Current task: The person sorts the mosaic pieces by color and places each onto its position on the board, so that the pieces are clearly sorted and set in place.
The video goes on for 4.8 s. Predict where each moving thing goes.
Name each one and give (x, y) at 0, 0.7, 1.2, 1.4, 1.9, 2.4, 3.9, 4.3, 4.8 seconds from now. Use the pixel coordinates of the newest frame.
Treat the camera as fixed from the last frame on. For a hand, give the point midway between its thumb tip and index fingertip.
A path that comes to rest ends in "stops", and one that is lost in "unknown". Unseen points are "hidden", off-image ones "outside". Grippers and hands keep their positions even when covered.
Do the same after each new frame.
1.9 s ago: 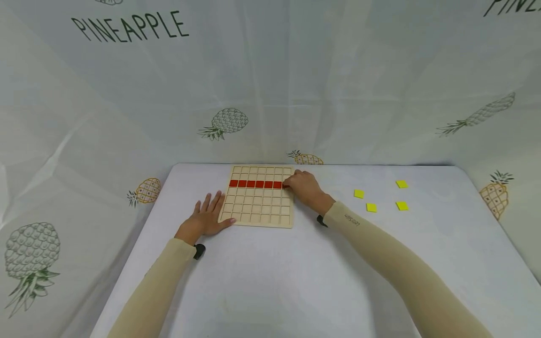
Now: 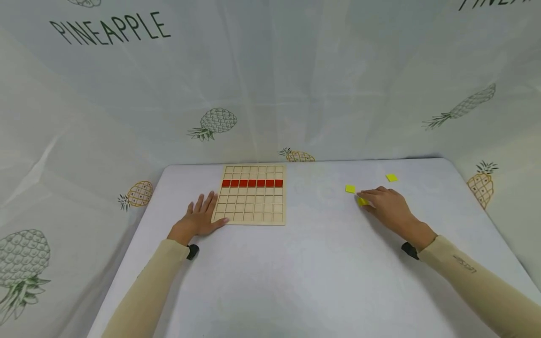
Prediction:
yellow square mosaic tile: (363, 201) (361, 203) (359, 203) (357, 201) (330, 197) (302, 196) (229, 192) (225, 191) (223, 191)
right hand: (366, 203) (366, 206) (364, 206) (361, 204) (333, 198) (305, 202) (229, 193) (226, 192) (223, 190)

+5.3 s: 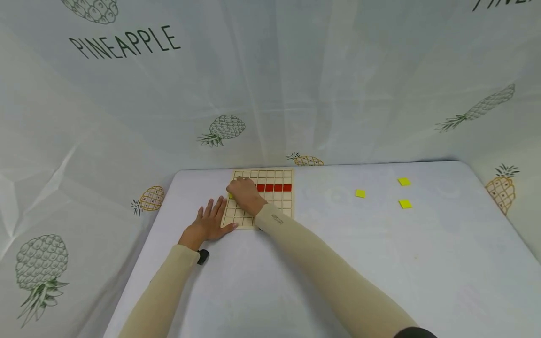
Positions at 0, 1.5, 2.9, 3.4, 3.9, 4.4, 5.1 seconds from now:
yellow square mosaic tile: (360, 192) (360, 192) (360, 194) (359, 197) (356, 197) (339, 195) (289, 193)
right hand: (231, 195) (297, 198) (365, 198) (364, 199) (363, 200) (343, 197) (291, 196)

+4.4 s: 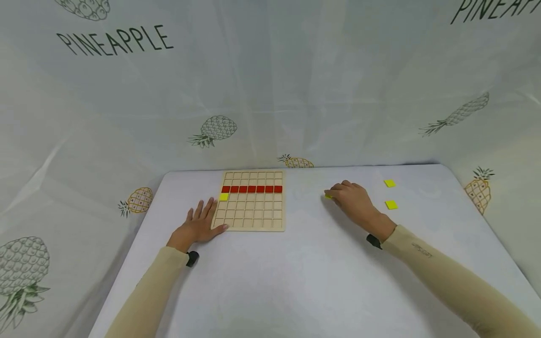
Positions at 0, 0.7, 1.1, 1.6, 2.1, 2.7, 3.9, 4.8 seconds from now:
yellow square mosaic tile: (329, 196) (280, 194) (253, 196) (236, 198) stops
right hand: (333, 198) (282, 197) (253, 199) (235, 199) (231, 199) (233, 199) (240, 204) (315, 200)

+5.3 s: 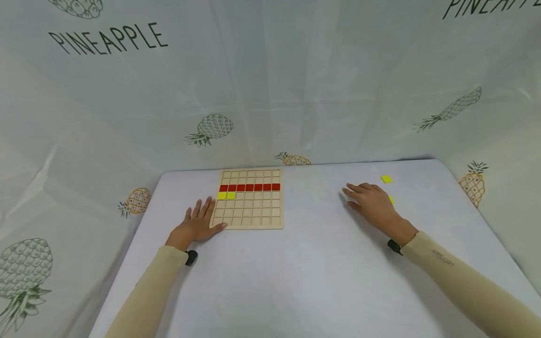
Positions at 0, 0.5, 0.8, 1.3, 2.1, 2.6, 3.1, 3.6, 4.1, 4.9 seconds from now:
yellow square mosaic tile: (392, 200) (392, 200) (392, 200) (386, 202) (356, 197) (315, 193) (278, 193) (251, 194) (242, 194) (236, 196)
right hand: (350, 198) (380, 201) (390, 203) (391, 205) (360, 198) (318, 194) (280, 196) (252, 197) (242, 196) (238, 197)

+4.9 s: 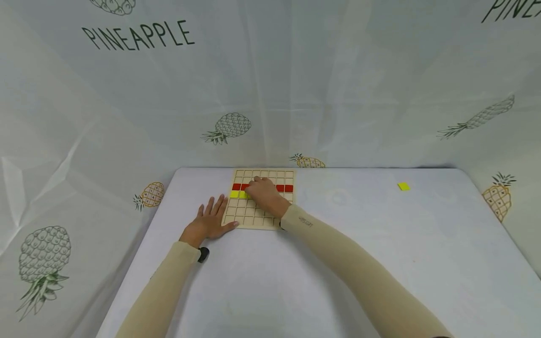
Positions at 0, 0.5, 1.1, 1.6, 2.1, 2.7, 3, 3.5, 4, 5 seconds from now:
yellow square mosaic tile: (404, 187) (404, 187) (404, 187) (404, 187) (404, 187) (404, 187) (403, 187) (403, 188) (401, 187) (368, 186)
right hand: (251, 196) (256, 200) (269, 200) (304, 198) (342, 198) (386, 193) (399, 192) (409, 190) (408, 190) (373, 189)

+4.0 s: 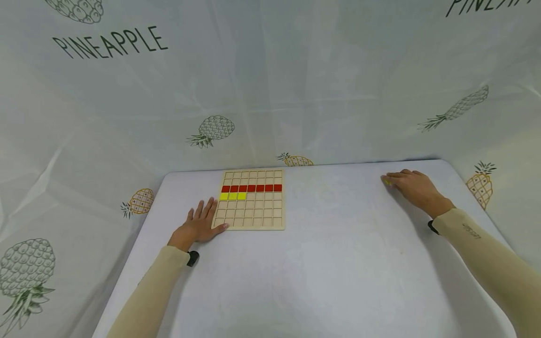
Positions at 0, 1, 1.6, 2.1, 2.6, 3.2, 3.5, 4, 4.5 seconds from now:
yellow square mosaic tile: (386, 180) (354, 182) (299, 187) (268, 192) (253, 193) (249, 195) stops
right hand: (394, 183) (360, 184) (302, 190) (271, 194) (256, 196) (252, 197) (250, 197) (254, 199) (258, 203)

